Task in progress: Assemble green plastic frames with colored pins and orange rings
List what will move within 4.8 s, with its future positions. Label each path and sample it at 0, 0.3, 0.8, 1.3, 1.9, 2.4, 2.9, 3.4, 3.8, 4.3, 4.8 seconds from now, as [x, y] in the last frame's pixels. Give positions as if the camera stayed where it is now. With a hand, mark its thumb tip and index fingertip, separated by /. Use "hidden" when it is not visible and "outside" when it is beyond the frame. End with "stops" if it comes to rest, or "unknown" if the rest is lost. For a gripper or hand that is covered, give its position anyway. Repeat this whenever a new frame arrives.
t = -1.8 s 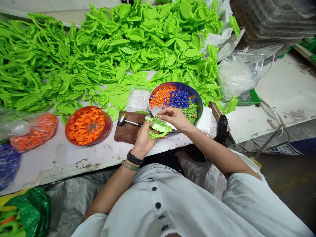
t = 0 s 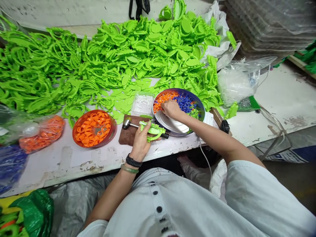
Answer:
green plastic frame: [153, 130] [152, 129] [152, 128] [151, 128] [152, 132] [153, 130] [152, 131] [152, 130] [154, 130] [149, 130] [128, 126]
left hand: [152, 122]/[149, 123] [150, 122]/[149, 123] [156, 122]/[150, 121] [158, 124]/[151, 121] [159, 127]/[149, 124] [156, 124]/[150, 123] [153, 126]/[148, 125] [153, 126]/[148, 124] [155, 127]/[151, 123] [150, 127]/[146, 124] [129, 118]/[125, 118]
right hand: [163, 108]/[164, 109] [165, 108]/[165, 109] [154, 120]/[157, 122] [159, 123]/[157, 123] [160, 126]/[158, 127] [178, 115]/[176, 116] [171, 114]/[168, 116] [167, 108]/[167, 109] [156, 121]/[156, 122] [153, 123]/[153, 124] [134, 97]/[132, 93]

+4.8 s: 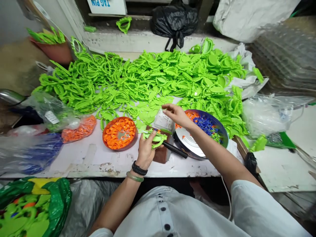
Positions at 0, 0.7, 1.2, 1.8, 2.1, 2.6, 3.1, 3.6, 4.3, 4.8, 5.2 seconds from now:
green plastic frame: [155, 138] [144, 131] [143, 137] [142, 140] [146, 144] [148, 147] [148, 151] [148, 152] [117, 164] [105, 166] [134, 155]
small metal hammer with black handle: [169, 146] [169, 146] [169, 146] [169, 146] [169, 146] [167, 141] [165, 137] [163, 147] [155, 142] hidden hidden
green plastic cover shell: hidden hidden hidden [148, 132] [148, 137] [148, 142] [149, 147] [149, 148] [119, 160] [108, 165] [136, 156]
left hand: [159, 131]/[152, 129] [142, 124]/[141, 126] [139, 131]/[140, 131] [127, 130]/[140, 124] [133, 133]/[145, 128] [149, 140]/[147, 136] [148, 145]/[142, 144] [148, 145]/[143, 145] [114, 159]/[112, 155] [101, 161]/[106, 155] [136, 153]/[136, 148]
right hand: [163, 112]/[160, 108] [155, 98]/[159, 96] unknown

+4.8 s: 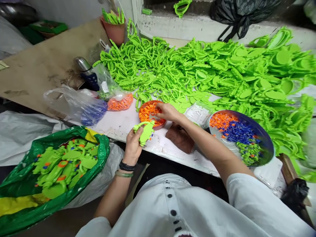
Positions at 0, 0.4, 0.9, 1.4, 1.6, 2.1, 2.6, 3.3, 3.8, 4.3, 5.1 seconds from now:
green plastic frame: [144, 132] [169, 131] [180, 135] [179, 132] [179, 132] [178, 135] [179, 138] hidden hidden hidden hidden
small metal hammer with black handle: hidden hidden hidden hidden hidden hidden hidden hidden [190, 132] [196, 140] hidden
green plastic cover shell: [146, 132] [171, 133] [180, 136] [179, 134] [179, 133] [180, 138] [181, 140] hidden hidden hidden hidden
orange plastic ring: hidden [178, 118] [186, 131] [185, 129] [184, 128] [179, 128] [179, 128] hidden hidden hidden hidden
green plastic frame: hidden hidden hidden hidden hidden hidden hidden hidden hidden [156, 75] [190, 121]
left hand: [143, 126]/[144, 125] [173, 130]/[171, 127] [189, 139]/[186, 136] [188, 135]/[185, 133] [186, 133]/[184, 130] [181, 132]/[174, 121] [182, 134]/[176, 123] unknown
right hand: [156, 116]/[156, 113] [177, 120]/[175, 115] [189, 137]/[187, 128] [185, 134]/[180, 126] [181, 132]/[182, 128] [184, 135]/[178, 126] [183, 132]/[177, 127] [177, 141]/[172, 127] [186, 139]/[179, 136] [182, 107]/[179, 107] [194, 127]/[193, 117]

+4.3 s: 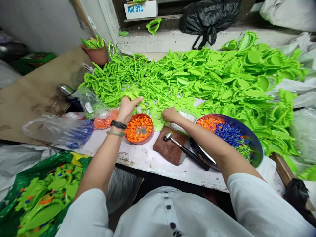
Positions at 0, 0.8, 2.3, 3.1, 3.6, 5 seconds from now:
green plastic frame: [131, 95] [168, 136] [176, 140] [174, 140] [168, 132] [185, 156]
flat green oval insert: hidden [174, 136] [179, 138] [176, 138] [169, 133] [187, 155]
left hand: [144, 100]/[139, 102] [173, 133]/[168, 131] [180, 145]/[175, 138] [172, 136]/[171, 131] [168, 135]/[165, 131] [182, 144]/[185, 136]
right hand: [167, 117]/[164, 117] [172, 142]/[173, 130] [178, 143]/[181, 142] [174, 142]/[174, 135] [167, 142]/[167, 136] [184, 145]/[180, 144]

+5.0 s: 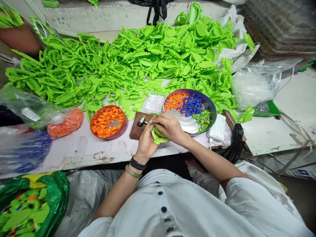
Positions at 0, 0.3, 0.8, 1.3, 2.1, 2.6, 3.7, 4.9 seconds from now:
green plastic frame: [159, 134] [161, 132] [170, 130] [167, 130] [168, 129] [167, 130] [160, 127] [159, 128]
flat green oval insert: [159, 133] [162, 131] [170, 129] [167, 129] [167, 128] [167, 129] [162, 127] [159, 126]
left hand: [153, 125]/[155, 116] [156, 125]/[157, 115] [161, 122]/[167, 121] [159, 123]/[166, 122] [159, 121]/[168, 120] [166, 120]/[166, 121] [161, 119]/[158, 119] [167, 123]/[157, 121]
right hand: [154, 124]/[151, 125] [156, 126]/[153, 125] [196, 116]/[195, 114] [193, 115]/[191, 116] [168, 119]/[169, 120] [168, 121]/[168, 122] [170, 114]/[169, 115] [177, 115]/[173, 113]

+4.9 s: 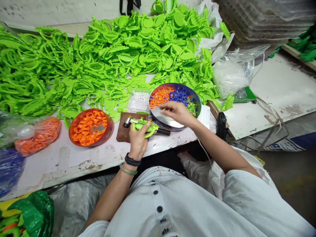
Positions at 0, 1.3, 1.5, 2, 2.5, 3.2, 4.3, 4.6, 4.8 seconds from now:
green plastic frame: [145, 128] [149, 127] [148, 128] [142, 128] [112, 123] [110, 122] [119, 126] [120, 130] [120, 134]
flat green oval insert: [144, 126] [151, 127] [150, 128] [144, 127] [115, 123] [112, 121] hidden hidden hidden
green plastic cover shell: hidden hidden hidden hidden hidden hidden [120, 118] [121, 122] [118, 129]
left hand: [152, 122]/[143, 120] [148, 123]/[145, 120] [147, 124]/[144, 122] [146, 121]/[140, 119] [112, 117]/[108, 117] [107, 115]/[104, 116] [99, 119]/[113, 112] [109, 119]/[115, 117] [117, 128]/[114, 124]
right hand: [162, 112]/[158, 110] [153, 117]/[151, 120] [152, 119]/[150, 122] [148, 121]/[146, 123] [151, 81]/[150, 78] [131, 85]/[133, 82] [124, 123]/[120, 118] [124, 128]/[120, 122] [124, 130]/[116, 120]

